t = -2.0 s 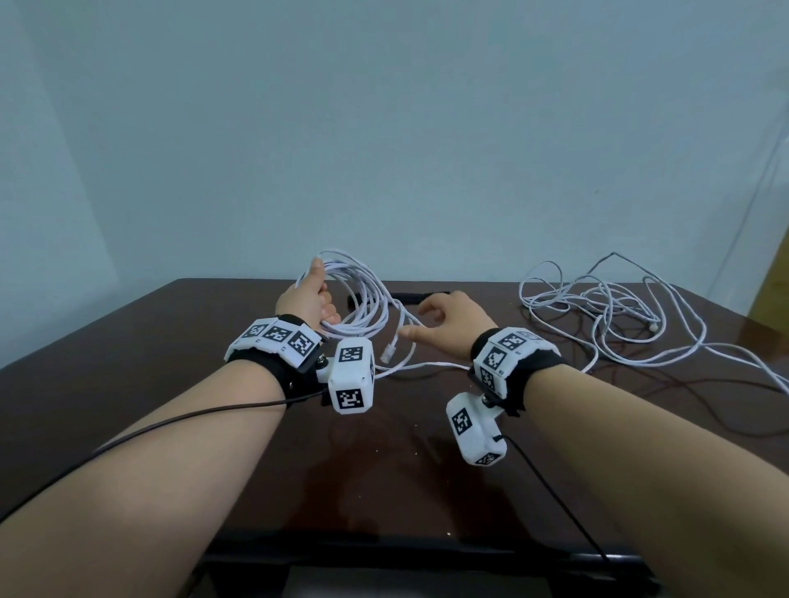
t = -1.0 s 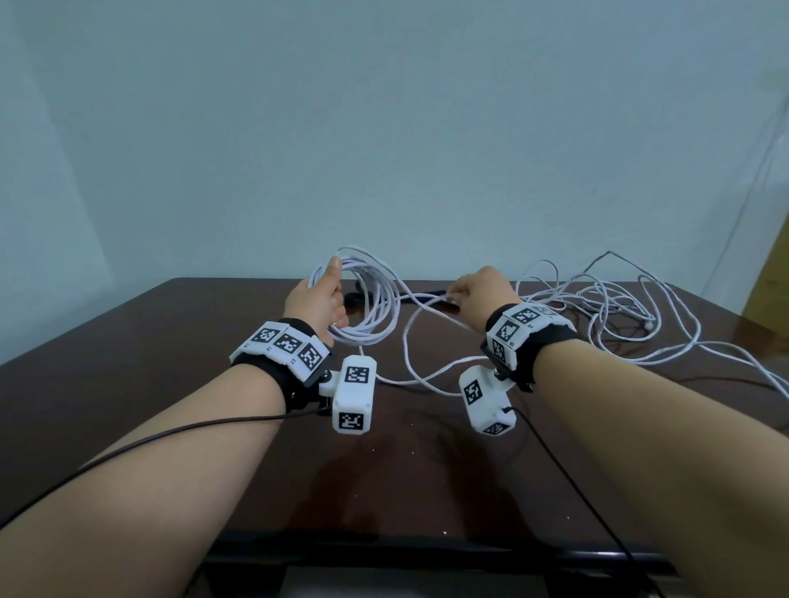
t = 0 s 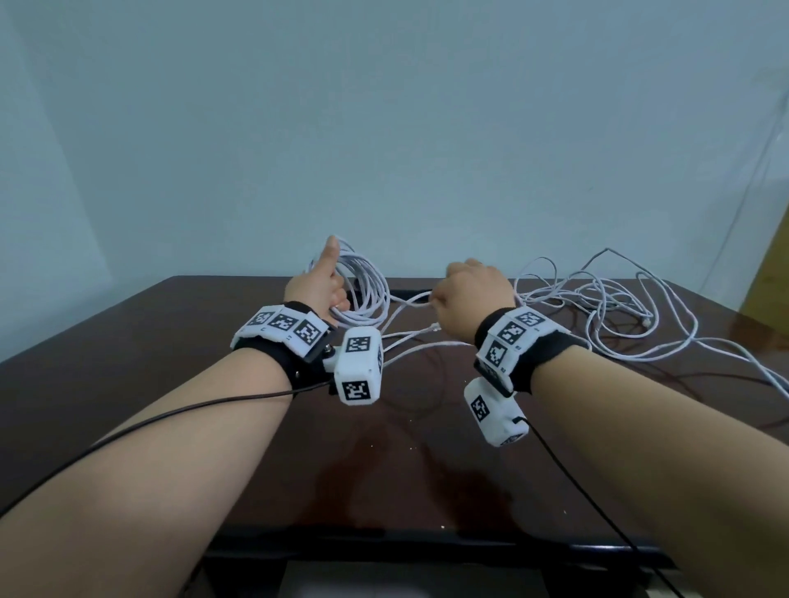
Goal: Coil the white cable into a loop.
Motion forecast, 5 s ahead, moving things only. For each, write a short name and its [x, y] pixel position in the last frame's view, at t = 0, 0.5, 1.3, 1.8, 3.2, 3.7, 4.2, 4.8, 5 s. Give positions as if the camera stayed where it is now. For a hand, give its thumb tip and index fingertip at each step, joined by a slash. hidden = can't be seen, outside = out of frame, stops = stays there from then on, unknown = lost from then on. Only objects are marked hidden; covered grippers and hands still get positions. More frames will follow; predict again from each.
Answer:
white network cable: [359, 287] [396, 322] [417, 309] [388, 271] [364, 275] [415, 301] [410, 305] [380, 291] [374, 283]
left hand: [335, 235]/[340, 272] [384, 262]/[397, 287] [421, 278]/[403, 270] [347, 223]/[343, 253] [356, 236]/[364, 259] [396, 229]/[392, 278] [405, 251]/[390, 270] [374, 244]/[363, 271] [355, 237]/[349, 270]
right hand: [437, 292]/[433, 300] [397, 299]/[390, 276] [422, 271]/[437, 279] [430, 307]/[434, 311] [372, 294]/[373, 296] [385, 277]/[406, 228] [407, 265]/[416, 266] [412, 288]/[431, 252] [403, 340]/[443, 335]

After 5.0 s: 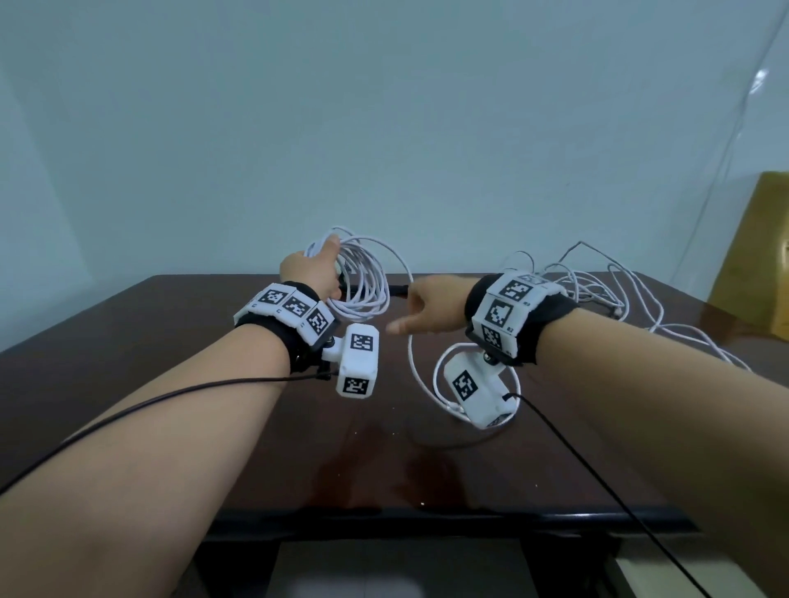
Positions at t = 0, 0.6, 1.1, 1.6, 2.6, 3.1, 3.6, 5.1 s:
white network cable: [356, 276] [336, 269] [368, 291] [400, 305] [389, 295] [342, 258] [327, 259] [367, 316]
left hand: [337, 232]/[331, 264] [317, 227]/[318, 265] [363, 249]/[362, 271] [381, 226]/[385, 262] [383, 252]/[371, 266] [302, 223]/[306, 249] [284, 223]/[294, 253] [375, 270]/[366, 296]
right hand: [385, 329]/[423, 324] [415, 327]/[415, 332] [372, 288]/[355, 293] [384, 246]/[404, 235] [381, 263]/[401, 277] [428, 280]/[436, 289] [457, 291]/[433, 292] [392, 283]/[386, 282]

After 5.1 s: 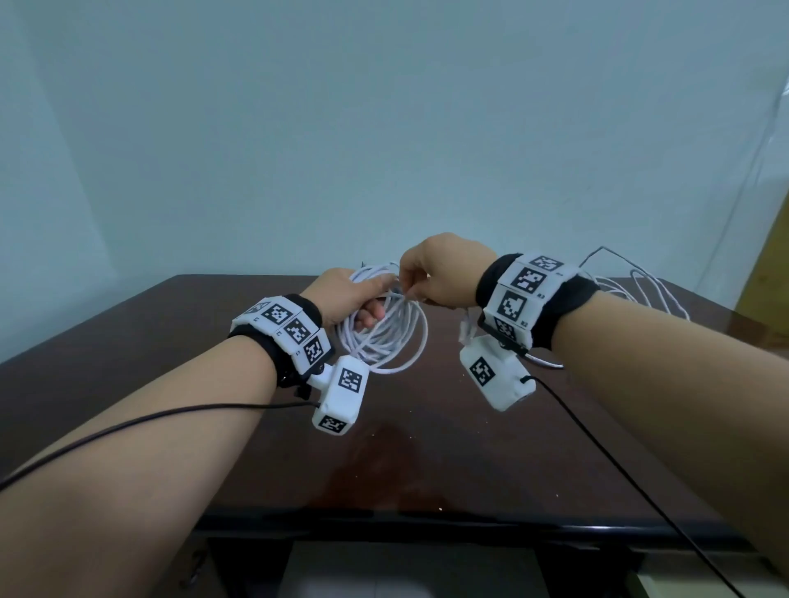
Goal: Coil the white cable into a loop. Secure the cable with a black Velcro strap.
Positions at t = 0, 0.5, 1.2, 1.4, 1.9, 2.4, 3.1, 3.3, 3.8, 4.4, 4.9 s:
white network cable: [386, 319] [395, 307] [386, 288] [384, 289] [372, 310] [328, 276] [301, 265] [303, 269] [296, 283] [369, 312] [374, 324]
black Velcro strap: [409, 294] [409, 294] [409, 294] [409, 294] [409, 294] [409, 294] [333, 271] [330, 283] [322, 304] [296, 318] [350, 361]
left hand: [395, 273]/[385, 299] [391, 237]/[389, 276] [378, 246]/[362, 263] [375, 243]/[354, 265] [352, 239]/[346, 293] [307, 245]/[292, 261] [278, 247]/[266, 264] [273, 248]/[267, 267] [267, 235]/[258, 272] [351, 251]/[348, 289] [393, 275]/[384, 302]
right hand: [412, 287]/[405, 286] [390, 248]/[398, 249] [404, 275]/[405, 271] [411, 263]/[405, 280] [381, 287]/[387, 294] [372, 252]/[386, 270] [375, 307]/[388, 300] [375, 316]/[381, 315] [386, 333]/[383, 327] [359, 298]/[400, 322] [391, 307]/[392, 314]

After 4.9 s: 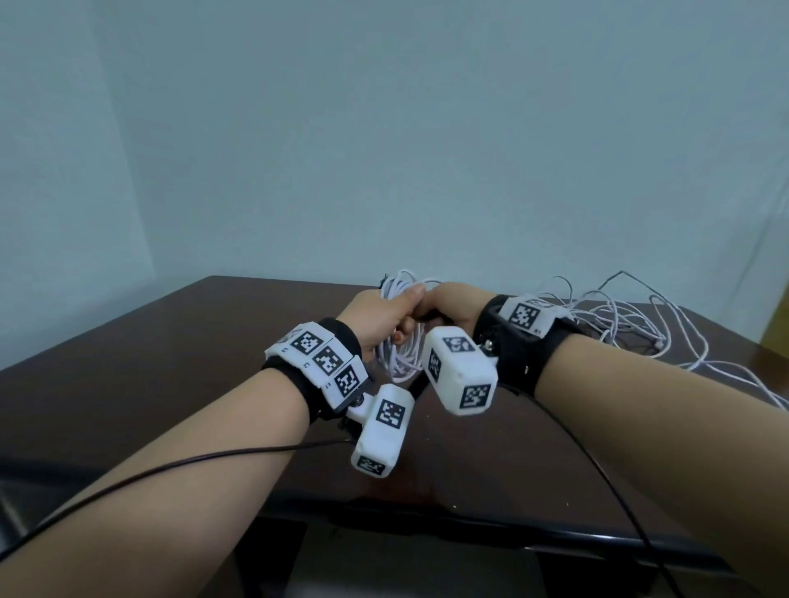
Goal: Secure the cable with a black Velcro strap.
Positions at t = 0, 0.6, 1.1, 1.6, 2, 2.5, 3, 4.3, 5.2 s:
white network cable: [401, 329] [388, 314] [389, 328] [401, 327] [411, 332] [408, 327] [412, 334] [395, 306] [400, 328]
black Velcro strap: [427, 328] [404, 299] [401, 298] [410, 261] [412, 266] [404, 274] [408, 281] [384, 271] [407, 279]
left hand: [421, 285]/[411, 310] [396, 251]/[389, 286] [373, 283]/[368, 297] [371, 266]/[378, 291] [430, 284]/[411, 279] [416, 268]/[394, 280] [417, 268]/[412, 288] [387, 246]/[375, 278] [420, 281]/[413, 285]
right hand: [417, 315]/[419, 320] [397, 285]/[387, 295] [414, 298]/[411, 296] [431, 244]/[428, 249] [437, 236]/[421, 244] [389, 272]/[399, 297] [415, 330]/[420, 294] [399, 291]/[402, 299] [412, 266]/[417, 274]

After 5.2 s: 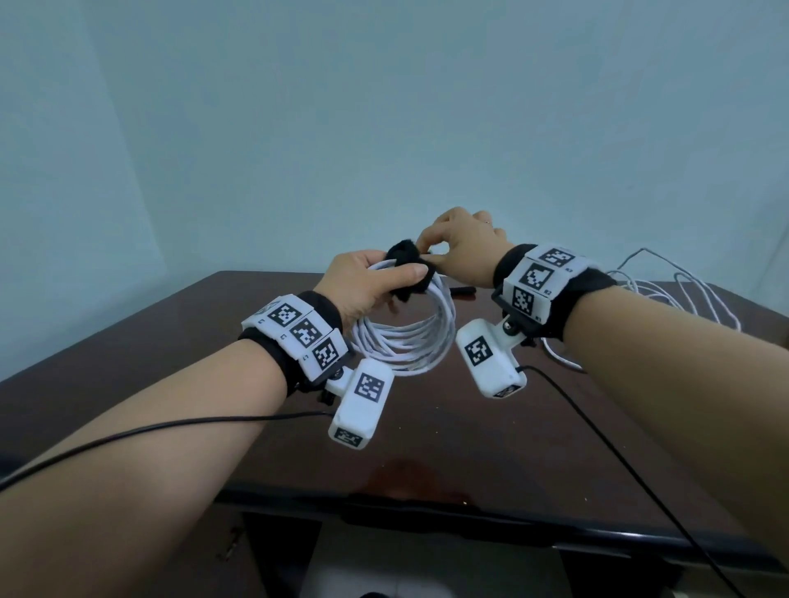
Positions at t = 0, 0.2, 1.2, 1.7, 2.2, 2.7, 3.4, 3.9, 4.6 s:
white network cable: [403, 318] [410, 313] [406, 290] [386, 299] [404, 295] [410, 290] [428, 289] [419, 287] [413, 294]
black Velcro strap: [409, 266] [411, 259] [400, 251] [379, 256] [404, 255] [402, 244] [426, 235] [417, 236] [412, 243]
left hand: [422, 268]/[415, 273] [417, 250]/[398, 270] [398, 227]/[379, 256] [368, 235]/[345, 264] [398, 225]/[384, 247] [366, 224]/[377, 244] [421, 250]/[414, 268] [413, 256]/[406, 270] [398, 252]/[385, 278]
right hand: [414, 252]/[420, 261] [420, 251]/[417, 262] [395, 299]/[411, 308] [416, 256]/[427, 268] [415, 281]/[433, 286] [427, 273]/[447, 278] [436, 256]/[457, 267] [434, 258]/[444, 275] [428, 265]/[434, 272]

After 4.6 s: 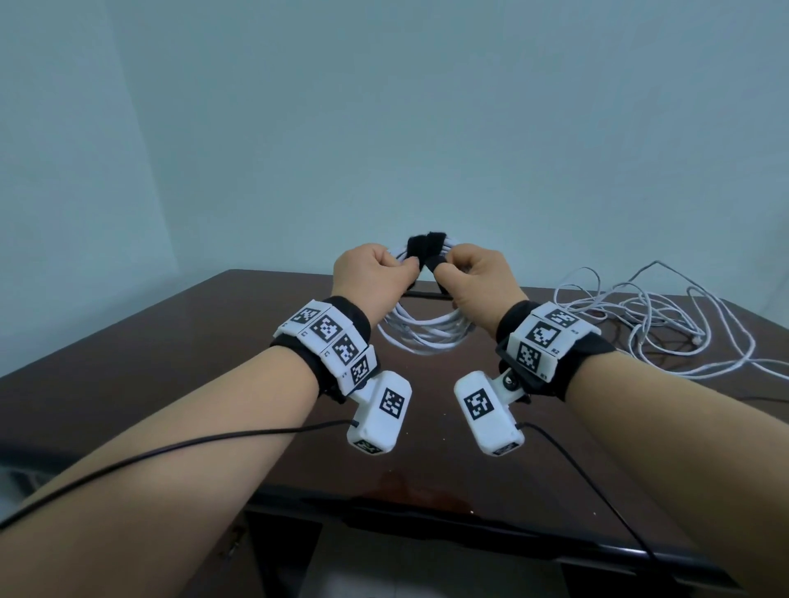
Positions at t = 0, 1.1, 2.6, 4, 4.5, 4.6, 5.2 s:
white network cable: [425, 300] [423, 319] [420, 305] [421, 329] [426, 306] [418, 309] [368, 361]
black Velcro strap: [427, 249] [425, 270] [422, 254] [424, 281] [445, 269] [440, 273] [386, 350]
left hand: [412, 258]/[398, 282] [369, 257]/[362, 246] [409, 263]/[400, 269] [415, 295]/[404, 261] [415, 303]/[409, 306] [401, 286]/[397, 298] [355, 317]/[342, 321]
right hand: [441, 272]/[448, 279] [438, 297]/[457, 304] [433, 282]/[445, 298] [422, 301]/[408, 265] [442, 274]/[453, 272] [431, 280]/[444, 286] [383, 338]/[391, 341]

